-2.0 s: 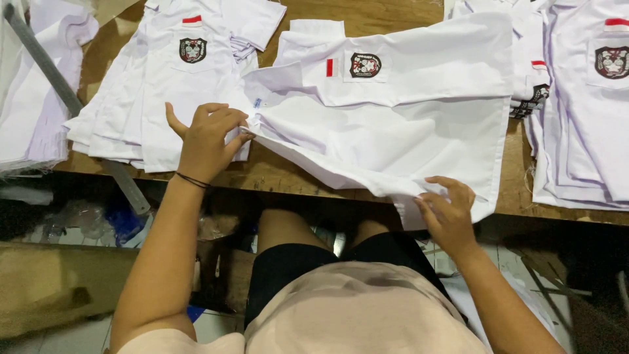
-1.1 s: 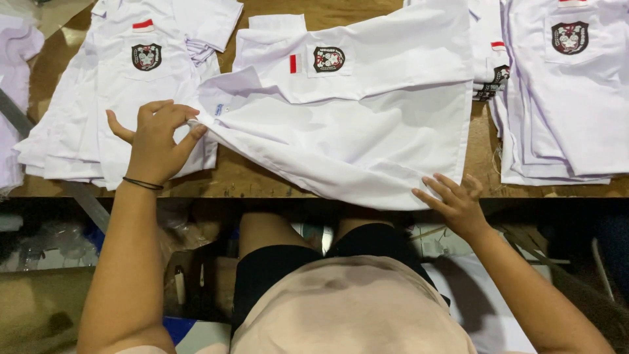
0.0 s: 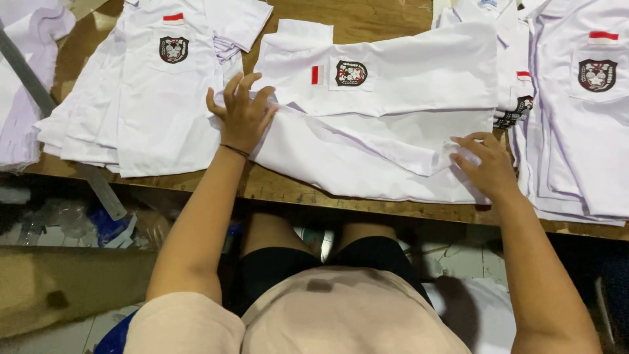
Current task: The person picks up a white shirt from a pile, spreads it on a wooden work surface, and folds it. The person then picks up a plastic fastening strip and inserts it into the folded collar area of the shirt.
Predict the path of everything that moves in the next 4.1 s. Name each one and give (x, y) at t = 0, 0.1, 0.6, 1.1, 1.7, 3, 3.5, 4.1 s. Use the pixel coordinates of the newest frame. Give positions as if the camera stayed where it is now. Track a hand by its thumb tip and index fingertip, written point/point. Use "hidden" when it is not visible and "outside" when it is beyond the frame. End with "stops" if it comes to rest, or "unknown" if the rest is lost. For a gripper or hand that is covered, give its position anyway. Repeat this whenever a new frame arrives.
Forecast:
white short-sleeved shirt with crest pocket: (374, 116) (373, 118) (368, 119) (365, 123) (364, 121) (351, 144) stops
left hand: (273, 104)/(269, 95) (260, 115)/(254, 100) (264, 166)/(241, 148) (252, 131)/(239, 118) (268, 182)/(263, 140) (226, 176)/(216, 173) (313, 195)/(311, 193) (318, 180)/(319, 159)
right hand: (454, 155)/(453, 141) (460, 148)/(461, 150) (482, 137)/(490, 133) (363, 209)/(359, 178) (381, 188)/(374, 182) (471, 193)/(478, 213) (387, 187)/(391, 169) (388, 182)/(389, 161)

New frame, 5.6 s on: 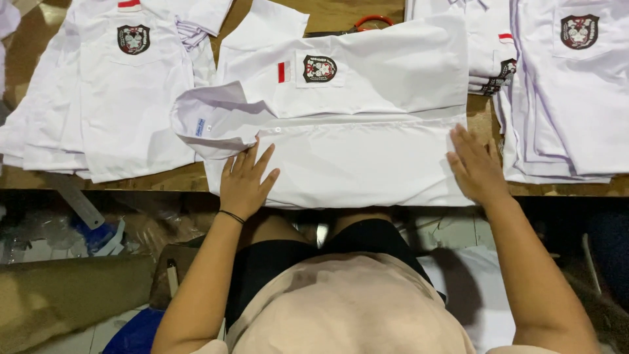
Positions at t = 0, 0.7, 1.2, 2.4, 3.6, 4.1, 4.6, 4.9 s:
left hand: (277, 172)/(272, 148) (277, 172)/(273, 147) (278, 171)/(273, 146) (336, 171)/(329, 145) (204, 162)/(190, 149) (187, 135)/(186, 136) (209, 153)/(179, 156) (199, 153)/(191, 156)
right hand: (447, 153)/(451, 133) (478, 184)/(482, 191) (471, 200)/(480, 201) (341, 163)/(342, 141) (418, 162)/(424, 136) stops

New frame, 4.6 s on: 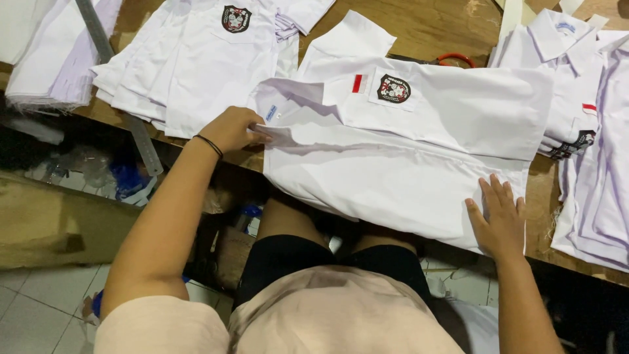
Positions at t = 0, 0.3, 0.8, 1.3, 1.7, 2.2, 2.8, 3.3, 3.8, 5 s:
white short-sleeved shirt with crest pocket: (401, 143) (399, 142) (398, 142) (398, 143) (401, 144) (404, 148) (406, 152) (407, 150) (411, 140) (431, 138)
left hand: (272, 141)/(246, 135) (265, 138)/(255, 138) (279, 122)/(256, 137) (274, 117)/(253, 131) (281, 119)/(272, 105) (306, 126)/(300, 104) (283, 130)/(266, 105) (282, 128)/(266, 106) (282, 120)/(263, 98) (297, 121)/(281, 102)
right hand: (471, 201)/(481, 180) (469, 202)/(480, 180) (470, 203)/(480, 183) (471, 205)/(480, 184) (472, 205)/(480, 184) (470, 206)/(482, 189) (471, 209)/(484, 192) (471, 209)/(484, 193) (478, 202)/(489, 184) (498, 211)/(508, 188)

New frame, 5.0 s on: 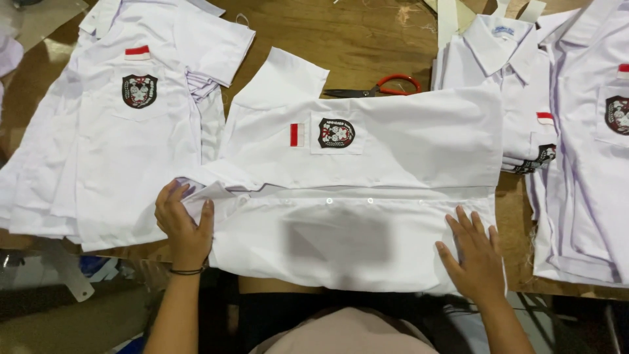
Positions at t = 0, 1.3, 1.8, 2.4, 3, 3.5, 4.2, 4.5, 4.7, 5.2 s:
white short-sleeved shirt with crest pocket: (354, 190) (349, 184) (359, 181) (358, 176) (356, 176) (357, 179) (363, 191) (362, 218) (360, 221) (361, 215)
left hand: (208, 203)/(186, 187) (265, 219)/(265, 201) (239, 202)/(222, 178) (251, 199)/(247, 176) (248, 197)/(240, 181) (237, 198)/(229, 173) (220, 196)/(223, 185) (210, 217)/(216, 208) (244, 228)/(240, 180) (330, 164)/(320, 137)
right hand: (439, 245)/(447, 216) (449, 214)/(449, 203) (307, 199)/(300, 181) (257, 201)/(262, 175) (376, 173)/(385, 149) (485, 189)/(502, 183) (510, 200)/(504, 199) (501, 235)/(501, 242) (497, 213)/(530, 196) (369, 159)/(379, 135)

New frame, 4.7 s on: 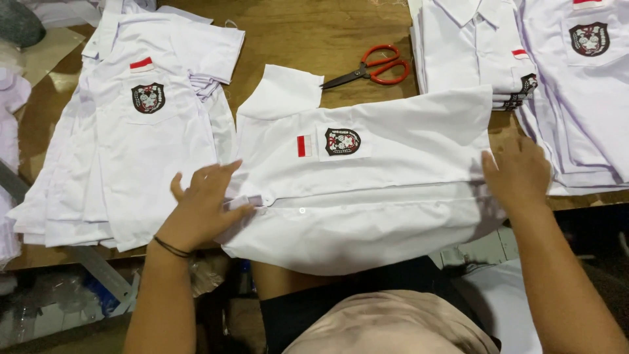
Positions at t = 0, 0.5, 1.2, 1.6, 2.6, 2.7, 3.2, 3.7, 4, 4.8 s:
left hand: (253, 207)/(241, 165) (322, 139)/(308, 118) (320, 138)/(305, 117) (314, 135)/(304, 115) (312, 140)/(301, 119) (311, 139)/(301, 119) (310, 140)/(300, 119) (309, 141)/(298, 120) (310, 140)/(300, 120) (282, 130)/(256, 116)
right hand: (486, 151)/(511, 130) (358, 128)/(363, 106) (445, 131)/(446, 125) (476, 144)/(489, 151) (370, 143)/(378, 119) (378, 139)/(388, 123) (395, 137)/(404, 117) (354, 142)/(360, 118) (405, 137)/(412, 116) (421, 135)/(428, 114)

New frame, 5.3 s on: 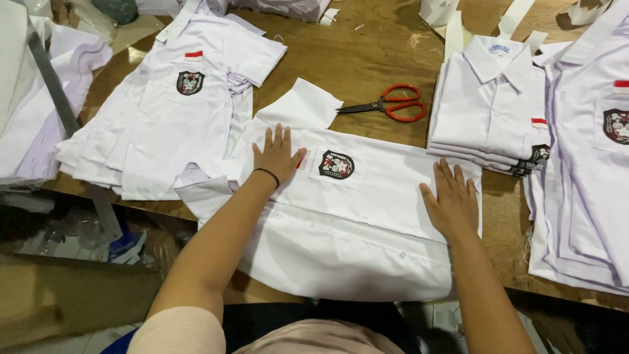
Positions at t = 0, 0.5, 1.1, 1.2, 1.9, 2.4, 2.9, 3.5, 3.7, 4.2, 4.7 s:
white short-sleeved shirt with crest pocket: (337, 213) (337, 213) (308, 217) (309, 220) (316, 223) (315, 221) (314, 215) (319, 214) (322, 215) stops
left hand: (303, 148)/(286, 129) (280, 150)/(262, 134) (209, 209)/(210, 190) (216, 226)/(215, 195) (225, 219)/(223, 204) (229, 207)/(230, 195) (228, 194)/(234, 182) (238, 196)/(239, 185) (238, 199)/(238, 186) (235, 202)/(235, 188) (234, 199)/(231, 188)
right hand: (422, 184)/(437, 167) (417, 183)/(433, 166) (414, 182)/(421, 167) (384, 177)/(390, 166) (249, 201)/(244, 196) (247, 184)/(250, 184) (239, 196)/(243, 186) (247, 192)/(253, 191) stops

